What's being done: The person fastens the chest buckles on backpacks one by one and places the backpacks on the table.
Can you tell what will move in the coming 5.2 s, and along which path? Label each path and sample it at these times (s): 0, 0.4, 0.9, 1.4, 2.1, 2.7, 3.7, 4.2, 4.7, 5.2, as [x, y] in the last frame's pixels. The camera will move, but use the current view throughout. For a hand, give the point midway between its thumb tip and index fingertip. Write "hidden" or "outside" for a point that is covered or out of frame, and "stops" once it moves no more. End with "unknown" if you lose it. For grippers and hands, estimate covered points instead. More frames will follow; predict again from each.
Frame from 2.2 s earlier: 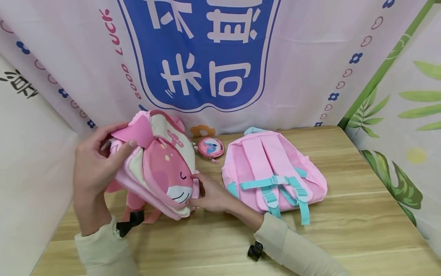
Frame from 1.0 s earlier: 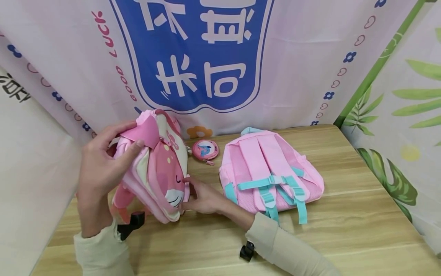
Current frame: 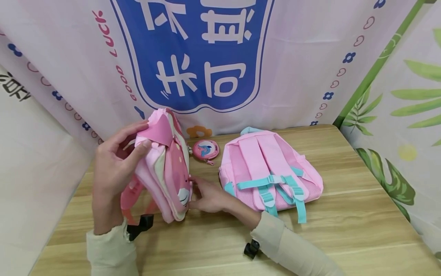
pink animal-face backpack with peach straps: [163, 165] [166, 165] [171, 165] [180, 165] [183, 166] [186, 165] [193, 168] [192, 171] [190, 174] [184, 177]
left hand: [143, 132] [145, 135] [156, 137] [168, 141] [172, 142] [154, 146] [148, 160] [150, 177] [152, 183] [144, 184]
right hand: [181, 189] [186, 177] [187, 143] [181, 137] [182, 139] [189, 133] [211, 139] [217, 143] [219, 155] [214, 170]

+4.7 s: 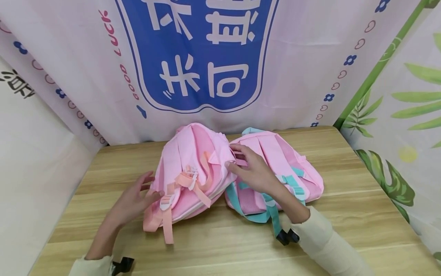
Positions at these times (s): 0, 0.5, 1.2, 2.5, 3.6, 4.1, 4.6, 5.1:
pink animal-face backpack with peach straps: [192, 173] [186, 176] [180, 180] [177, 182] stops
left hand: [154, 182] [146, 182] [141, 182] [139, 183] [138, 180] [160, 186] [165, 191] [160, 187]
right hand: [221, 154] [217, 169] [212, 184] [208, 191] [204, 186] [195, 184] [191, 185] [185, 187]

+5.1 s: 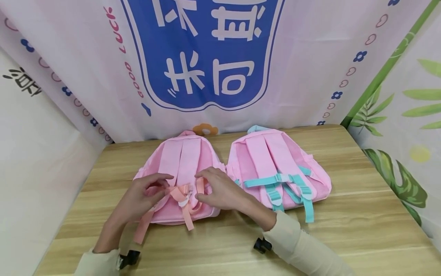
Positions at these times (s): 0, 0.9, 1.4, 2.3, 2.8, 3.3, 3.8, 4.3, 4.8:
left hand: [164, 185] [142, 183] [156, 187] [159, 190] [158, 189] [157, 188] [159, 188] [154, 186] [153, 186]
right hand: [190, 186] [179, 188] [175, 193] [178, 198] [183, 193] [195, 184] [193, 187] [176, 190] [178, 193]

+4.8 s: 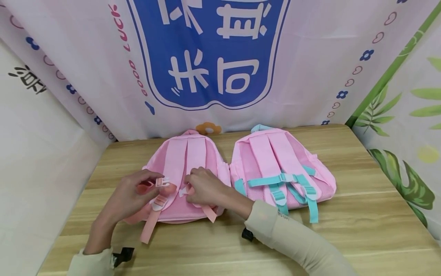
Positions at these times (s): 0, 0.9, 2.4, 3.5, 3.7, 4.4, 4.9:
left hand: [157, 185] [162, 185] [174, 182] [176, 181] stops
right hand: [182, 192] [184, 182] [193, 180] [191, 179] [191, 180] [187, 180] [187, 181]

